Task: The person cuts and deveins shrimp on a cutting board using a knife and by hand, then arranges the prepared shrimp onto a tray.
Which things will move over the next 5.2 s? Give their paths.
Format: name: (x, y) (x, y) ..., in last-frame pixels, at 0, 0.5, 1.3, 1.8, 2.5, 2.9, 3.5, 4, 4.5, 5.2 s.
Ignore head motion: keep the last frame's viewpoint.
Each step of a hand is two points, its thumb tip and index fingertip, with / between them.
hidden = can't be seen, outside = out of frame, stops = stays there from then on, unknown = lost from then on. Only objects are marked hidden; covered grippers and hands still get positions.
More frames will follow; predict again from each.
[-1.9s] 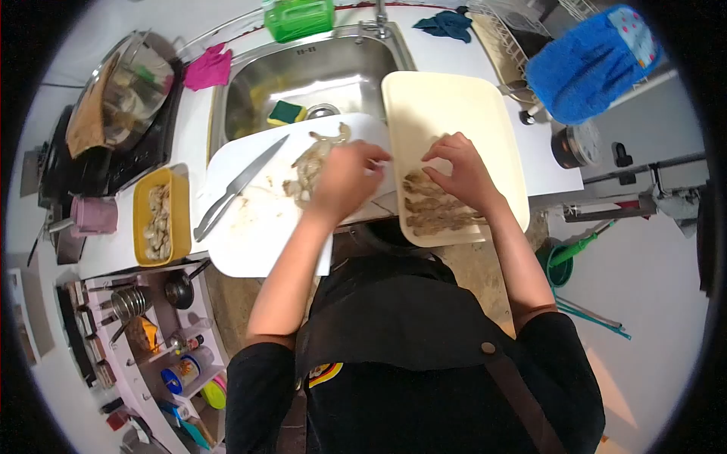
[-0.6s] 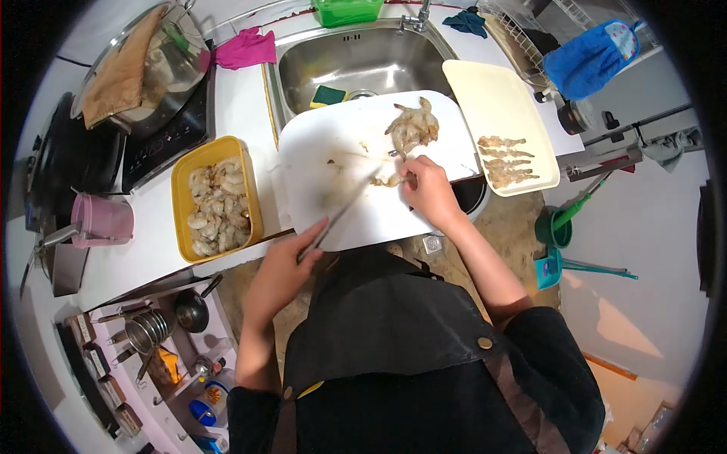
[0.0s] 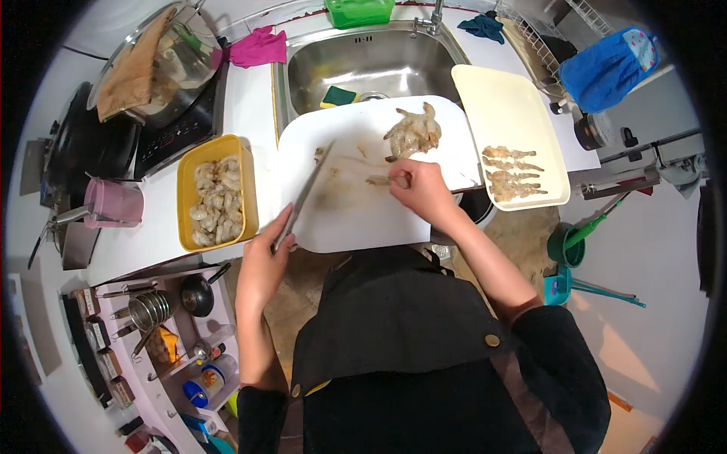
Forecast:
steel kitchen knife: (302, 197) (338, 205) (343, 200) (324, 227) (321, 217) (323, 153) stops
raw peeled shrimp: (384, 180) (364, 187) (365, 187) (363, 186) (364, 183) (353, 191) (378, 192) (375, 190) (360, 193) (348, 192)
left hand: (291, 240)/(289, 210) (324, 236)/(327, 206) (325, 228)/(328, 202) (308, 257)/(313, 229) (304, 249)/(309, 221) (305, 181)/(321, 157) (375, 196)/(376, 192) (370, 194)/(373, 190) (352, 196)/(356, 189) (338, 197)/(341, 188)
right hand: (394, 186)/(393, 179) (366, 190)/(366, 183) (370, 187)/(369, 182) (371, 186)/(373, 179) (376, 182)/(380, 176) (375, 194)/(370, 190) (388, 196)/(388, 190) (380, 198)/(384, 193) (367, 199)/(367, 193) (348, 195)/(350, 193)

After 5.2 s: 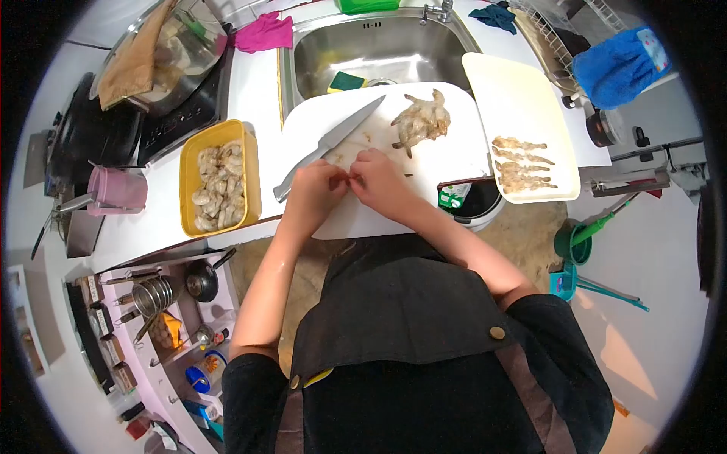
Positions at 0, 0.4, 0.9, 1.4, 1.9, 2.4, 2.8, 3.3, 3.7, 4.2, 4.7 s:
steel kitchen knife: (327, 142) (327, 142) (327, 142) (327, 142) (327, 142) (327, 142) (327, 142) (327, 142) (327, 142) (331, 137) (312, 157)
raw peeled shrimp: (353, 178) (351, 179) (345, 179) (362, 180) (371, 176) (379, 178) (380, 175) (440, 109) (521, 138) stops
raw peeled shrimp: hidden hidden hidden hidden hidden hidden hidden hidden hidden (426, 111) (392, 122)
left hand: (342, 183)/(345, 174) (341, 183)/(342, 177) (331, 181)/(334, 174) (356, 182)/(359, 180) (364, 178)/(367, 175) (376, 175)/(378, 174) (374, 176)/(376, 173) (414, 122)/(425, 126) (505, 130)/(503, 124) (337, 147)/(342, 120) (308, 179)/(309, 146)
right hand: (353, 181)/(355, 179) (353, 187)/(348, 181) (343, 184)/(340, 179) (373, 188)/(371, 180) (386, 182)/(387, 174) (395, 184)/(395, 177) (394, 183)/(394, 175) (470, 111)/(464, 99) (540, 140)/(537, 135) (440, 115)/(429, 110) (403, 124)/(399, 117)

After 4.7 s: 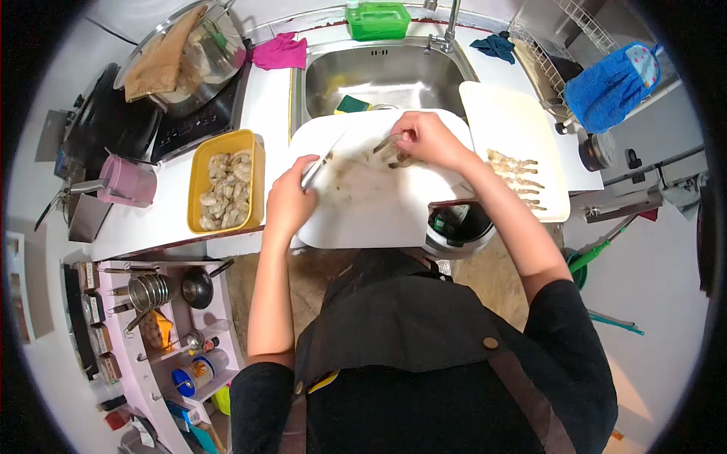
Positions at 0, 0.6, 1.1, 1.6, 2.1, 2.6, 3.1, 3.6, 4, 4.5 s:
steel kitchen knife: (315, 170) (340, 203) (322, 207) (338, 207) (332, 206) (320, 221) (345, 202) (320, 178) (327, 156) (327, 156)
raw peeled shrimp: (389, 142) (358, 191) (358, 193) (359, 191) (355, 195) (347, 192) (362, 189) (359, 191) (343, 178) (369, 196)
left hand: (309, 189)/(313, 159) (323, 228)/(335, 198) (297, 236)/(311, 205) (315, 229)/(329, 202) (311, 235)/(323, 203) (300, 248)/(310, 221) (324, 222)/(335, 194) (306, 206)/(316, 183) (336, 192)/(348, 166) (363, 203)/(366, 191)
right hand: (398, 144)/(395, 138) (365, 194)/(368, 190) (370, 193)/(372, 184) (372, 192)/(371, 185) (359, 197)/(358, 190) (357, 192)/(359, 186) (376, 187)/(378, 182) (380, 184)/(381, 182) (359, 181)/(358, 176) (386, 202)/(385, 196)

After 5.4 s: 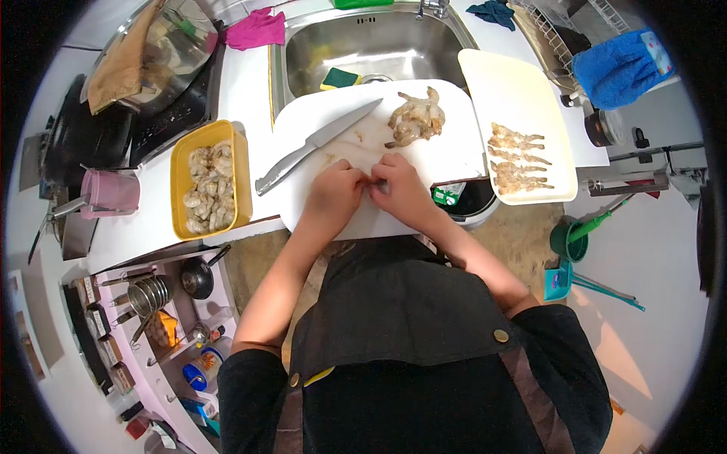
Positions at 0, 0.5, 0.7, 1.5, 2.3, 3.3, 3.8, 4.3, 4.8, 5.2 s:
raw peeled shrimp: (365, 180) (347, 182) (344, 181) (336, 183) (335, 181) (349, 178) (350, 179) (358, 179) stops
left hand: (358, 185)/(364, 180) (336, 185)/(342, 178) (335, 179)/(339, 177) (322, 183)/(323, 176) (302, 179)/(303, 176) (339, 181)/(345, 175) (341, 182)/(346, 179) (356, 182)/(361, 176) (379, 181)/(379, 178) (341, 179)/(341, 176)
right hand: (373, 190)/(376, 183) (351, 187)/(353, 183) (350, 185)/(349, 181) (333, 188)/(329, 182) (320, 179)/(320, 180) (352, 183)/(352, 178) (360, 186)/(358, 179) (370, 184)/(370, 178) (398, 185)/(397, 178) (399, 185)/(399, 179)

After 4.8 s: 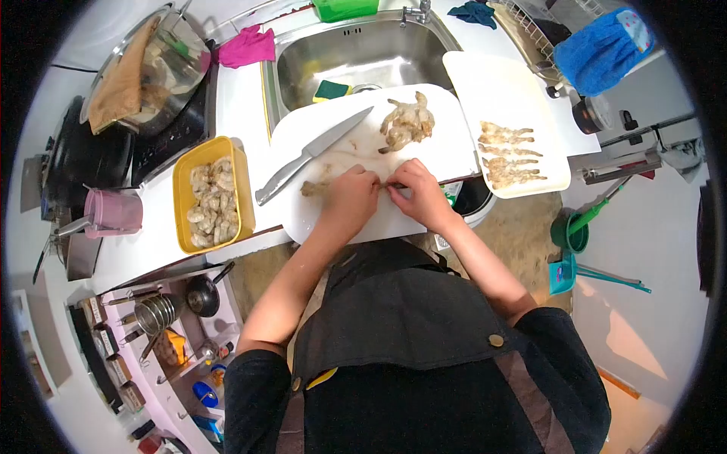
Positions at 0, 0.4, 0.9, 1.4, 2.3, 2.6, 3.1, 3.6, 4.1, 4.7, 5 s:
steel kitchen knife: (311, 151) (311, 151) (311, 151) (311, 151) (311, 151) (311, 151) (311, 151) (310, 152) (324, 175) (335, 214) (332, 219)
raw peeled shrimp: (353, 186) (358, 186) (357, 187) (354, 185) (375, 141) (512, 117) (502, 118) stops
raw peeled shrimp: hidden hidden hidden hidden hidden hidden hidden (420, 116) (376, 159) (364, 186) (362, 185)
left hand: (375, 186)/(375, 183) (339, 186)/(339, 184) (342, 187)/(342, 188) (339, 190)/(337, 185) (344, 147)/(357, 149) (491, 112)/(491, 115) (446, 100)/(447, 91) (287, 188)/(288, 160) (302, 221)/(303, 197) (325, 240)/(330, 212) (321, 243)/(325, 215)
right hand: (393, 188)/(392, 181) (395, 188)/(394, 182) (395, 188)/(395, 183) (394, 187)/(394, 181) (429, 117)/(426, 110) (537, 117)/(536, 113) (519, 104)/(515, 94) (432, 122)/(428, 111) (386, 154)/(382, 148) (370, 185)/(370, 181) (371, 183)/(371, 179)

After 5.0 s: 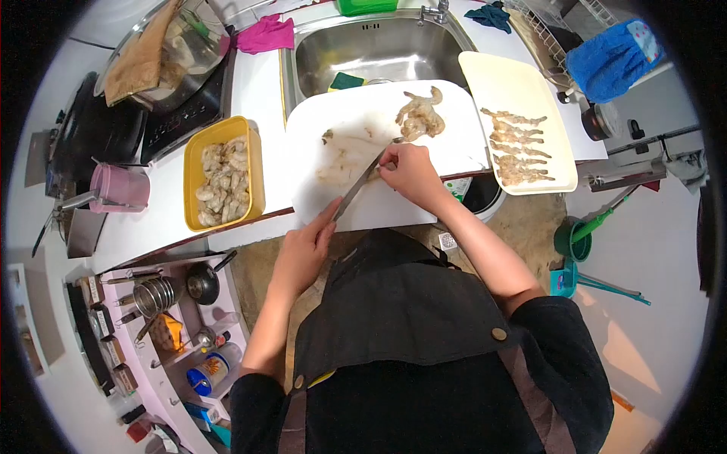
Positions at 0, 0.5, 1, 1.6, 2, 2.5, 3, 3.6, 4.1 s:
steel kitchen knife: (344, 203) (349, 190) (348, 205) (352, 202) (305, 193) (323, 145) stops
left hand: (332, 225)/(338, 197) (336, 210)/(341, 183) (336, 227)/(339, 203) (343, 219)/(347, 194) (304, 214)/(305, 186) (342, 170)/(348, 150) (379, 175)/(381, 169) (367, 172)/(372, 168) (364, 177)/(367, 174)
right hand: (385, 169)/(385, 166) (385, 169)/(387, 166) (386, 165)/(390, 159) (389, 167)/(394, 161) (374, 154)/(377, 151) (393, 177)/(390, 171) (391, 178)/(395, 174) (389, 177)/(391, 172) (377, 180)/(376, 175)

